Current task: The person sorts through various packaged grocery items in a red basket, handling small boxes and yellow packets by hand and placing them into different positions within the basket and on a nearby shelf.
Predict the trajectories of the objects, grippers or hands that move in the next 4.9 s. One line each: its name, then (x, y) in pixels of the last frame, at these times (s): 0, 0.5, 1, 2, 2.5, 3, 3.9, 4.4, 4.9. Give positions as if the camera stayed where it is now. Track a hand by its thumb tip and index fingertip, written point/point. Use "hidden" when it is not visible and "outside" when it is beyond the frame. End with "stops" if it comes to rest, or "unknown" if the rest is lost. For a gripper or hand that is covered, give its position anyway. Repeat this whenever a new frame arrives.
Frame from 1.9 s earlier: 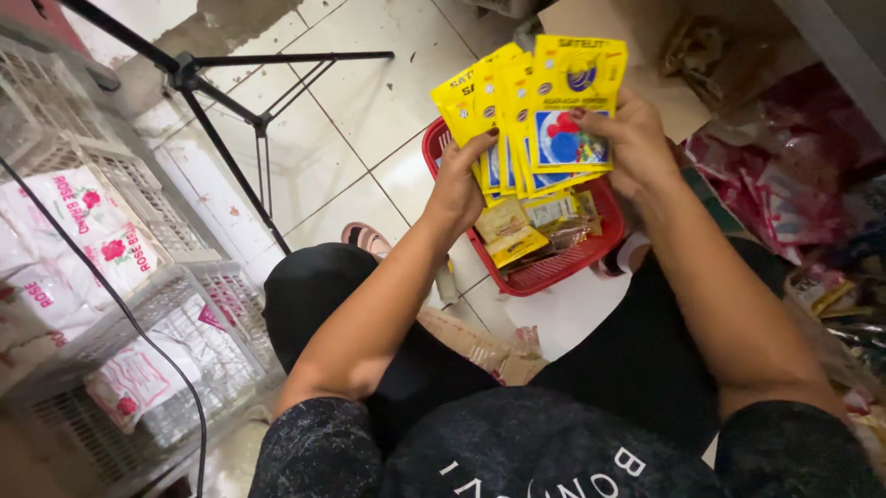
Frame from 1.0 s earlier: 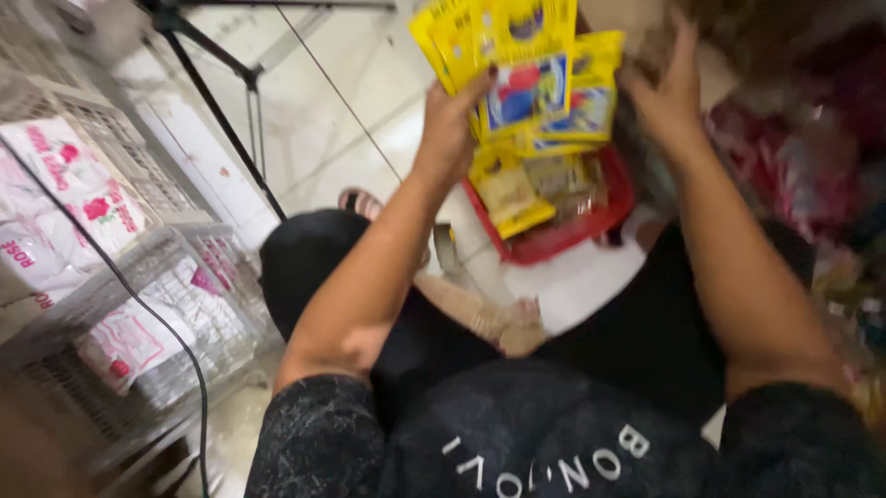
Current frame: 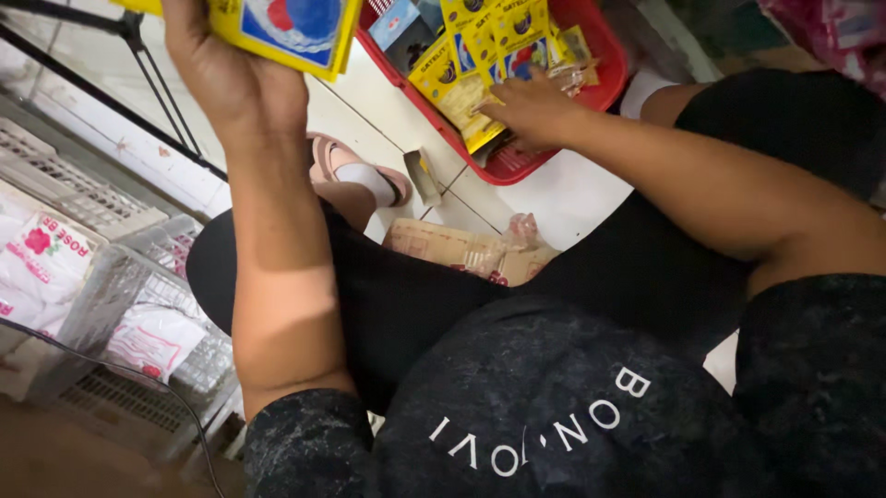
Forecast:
stack of yellow Satelit agar-agar packets: hidden hidden (298, 19) outside outside outside outside outside outside
yellow Satelit box: (515, 39) (515, 39) (475, 33) outside outside outside outside (584, 13) (555, 128)
right hand: (517, 147)/(486, 108) (522, 1)/(523, 11) (497, 31)/outside (468, 67)/(463, 44) (490, 66)/(468, 55) outside outside outside (529, 105)/outside

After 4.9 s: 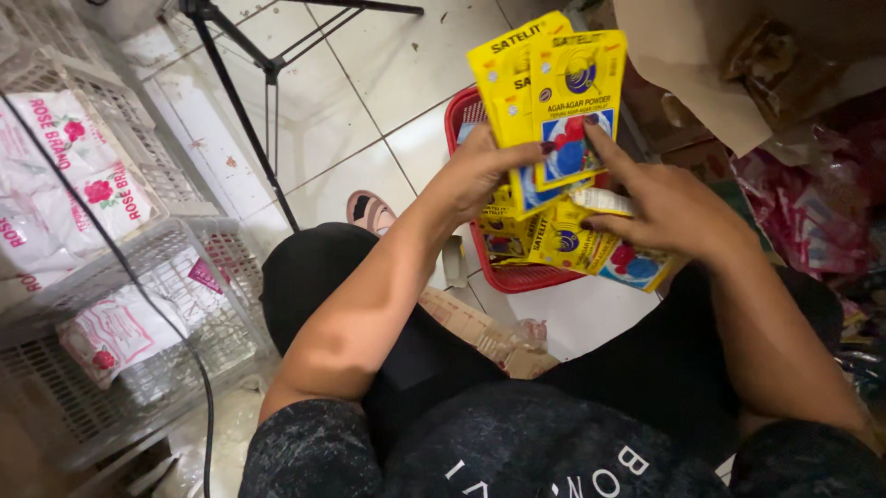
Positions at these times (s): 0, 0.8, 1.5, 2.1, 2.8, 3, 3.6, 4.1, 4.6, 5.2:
stack of yellow Satelit agar-agar packets: (556, 108) (503, 66) (473, 51) (534, 76) (552, 184) (547, 189) (572, 113) (595, 41) (709, 179) (665, 286)
yellow Satelit box: (609, 249) (625, 179) (586, 152) (603, 134) stops
bundle of small yellow sachets: (504, 228) (504, 228) (504, 228) (504, 228) (504, 228) (504, 228) (504, 228) (527, 183) (526, 196) (525, 210)
left hand: (541, 150)/(552, 127) (492, 87)/(498, 71) (473, 74)/(475, 58) (521, 108)/(524, 93) (550, 137)/(544, 126) (532, 140)/(532, 131) unknown
right hand: (589, 226)/(591, 120) (664, 159)/(671, 129) (645, 122)/(648, 104) (717, 99)/(727, 89) (567, 149)/(554, 141) (564, 157)/(551, 157) (553, 234)/(554, 212) (502, 224)/(518, 204) (748, 245)/(731, 227) (685, 307)/(684, 292)

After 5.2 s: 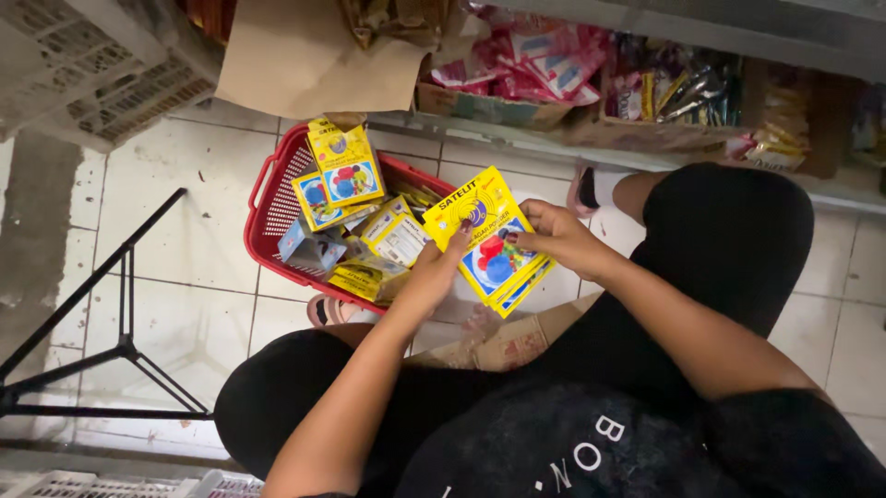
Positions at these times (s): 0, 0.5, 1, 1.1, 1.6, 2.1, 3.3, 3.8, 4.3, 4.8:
stack of yellow Satelit agar-agar packets: (487, 238) (486, 230) (480, 219) (477, 214) (481, 218) (488, 193) (491, 185) (490, 204) (457, 178) (298, 227)
left hand: (465, 231)/(475, 229) (459, 205)/(476, 202) (442, 197)/(464, 198) (427, 195)/(445, 195) (442, 206)/(450, 198) (460, 228)/(465, 215) (447, 218)/(452, 212) (457, 206)/(469, 206) (401, 167)/(455, 160) (258, 216)/(261, 203)
right hand: (513, 240)/(506, 227) (512, 243)/(498, 223) (521, 251)/(508, 222) (520, 248)/(504, 218) (508, 239)/(500, 224) (515, 222)/(507, 213) (530, 213)/(528, 202) (523, 227)/(514, 212) (477, 217)/(470, 189) (327, 230)/(304, 210)

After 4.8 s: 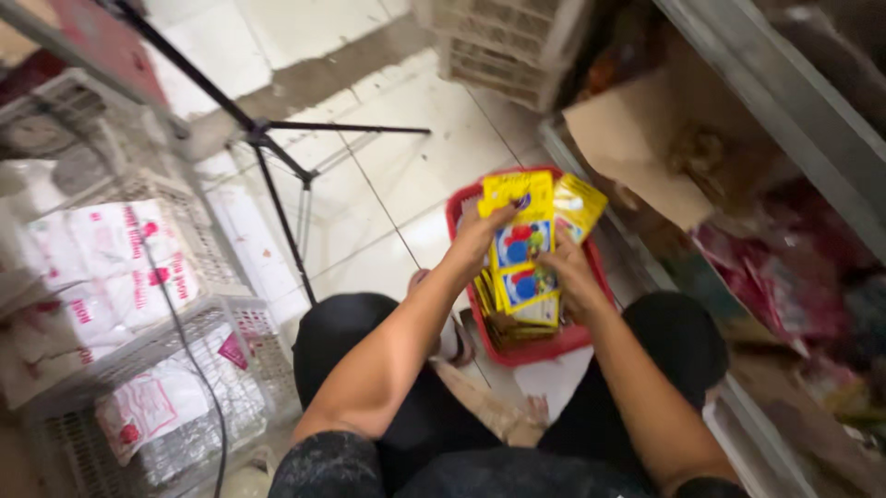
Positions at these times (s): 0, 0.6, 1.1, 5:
stack of yellow Satelit agar-agar packets: (521, 238) (488, 170) (477, 129) hidden
left hand: (512, 209)/(516, 203) (469, 159)/(481, 158) (471, 131)/(478, 130) unknown
right hand: (535, 258)/(531, 230) (557, 239)/(520, 243) (584, 224)/(556, 222) (596, 249)/(595, 239)

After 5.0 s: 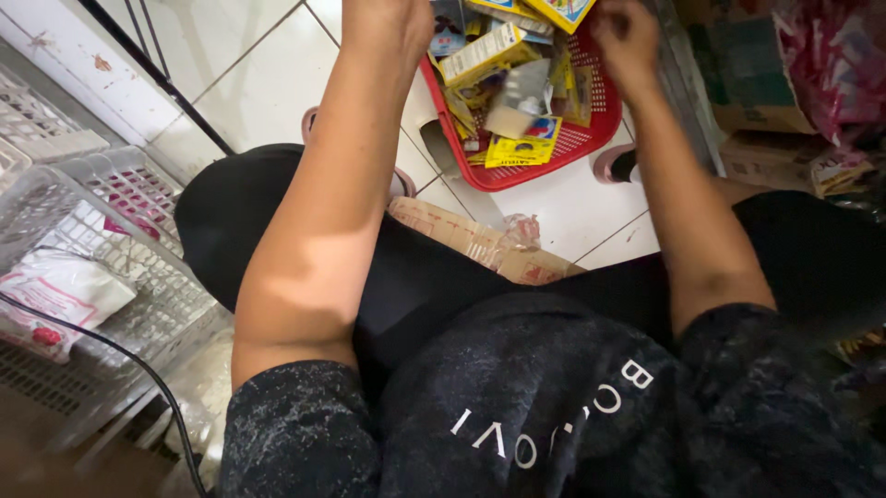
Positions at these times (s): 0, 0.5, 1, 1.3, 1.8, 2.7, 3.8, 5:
stack of yellow Satelit agar-agar packets: hidden outside outside outside outside (604, 6) outside outside
right hand: (589, 35)/(590, 19) (457, 17)/outside outside outside outside (602, 58)/outside outside outside

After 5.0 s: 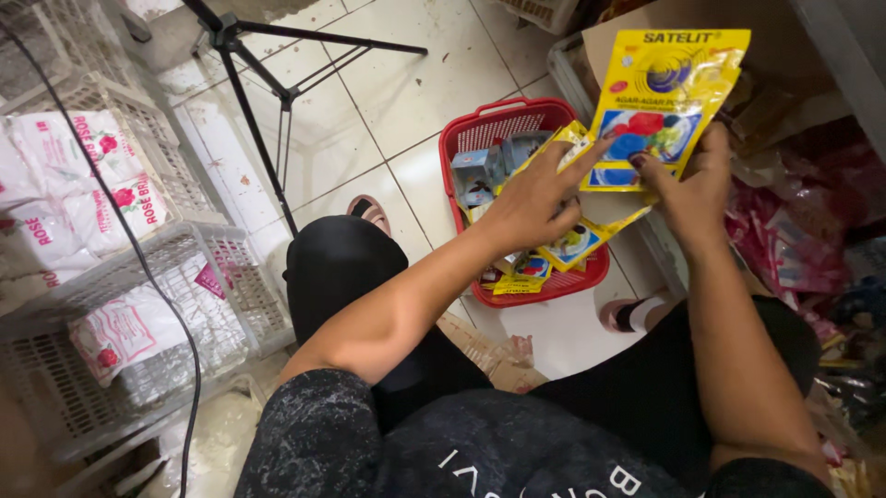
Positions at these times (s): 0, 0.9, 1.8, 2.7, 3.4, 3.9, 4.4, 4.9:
stack of yellow Satelit agar-agar packets: (662, 108) (596, 165) (586, 166) (574, 192) hidden hidden hidden hidden
yellow Satelit box: (581, 238) (581, 238) (581, 238) (581, 238) (581, 238) (581, 238) (581, 238) (553, 169)
yellow Satelit box: (556, 155) (562, 139) (555, 147) (550, 189) hidden hidden hidden hidden
bundle of small yellow sachets: hidden hidden hidden hidden (493, 209) (417, 217) stops
left hand: (569, 203)/(602, 135) (565, 186)/(579, 112) (559, 188)/(562, 111) (556, 185)/(566, 162) unknown
right hand: (633, 162)/(662, 132) (646, 157)/(651, 129) (588, 192)/(606, 146) (590, 207)/(586, 192) (512, 215)/(517, 212) (422, 212)/(424, 198) (475, 210)/(480, 185) (559, 183)/(562, 177)

